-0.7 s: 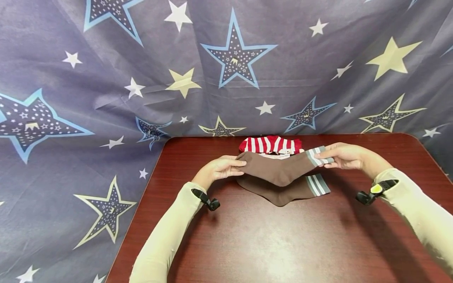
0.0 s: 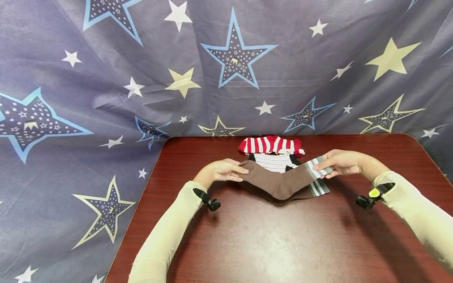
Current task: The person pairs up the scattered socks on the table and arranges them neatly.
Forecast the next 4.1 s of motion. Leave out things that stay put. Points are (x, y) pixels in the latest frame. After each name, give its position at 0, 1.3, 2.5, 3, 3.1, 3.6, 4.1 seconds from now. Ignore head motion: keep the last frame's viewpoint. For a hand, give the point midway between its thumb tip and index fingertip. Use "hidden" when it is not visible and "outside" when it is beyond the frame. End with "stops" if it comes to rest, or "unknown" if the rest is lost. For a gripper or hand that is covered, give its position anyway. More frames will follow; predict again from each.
left hand: (242, 169) (242, 177) (236, 171) (236, 177) stops
right hand: (308, 168) (307, 179) (313, 182) stops

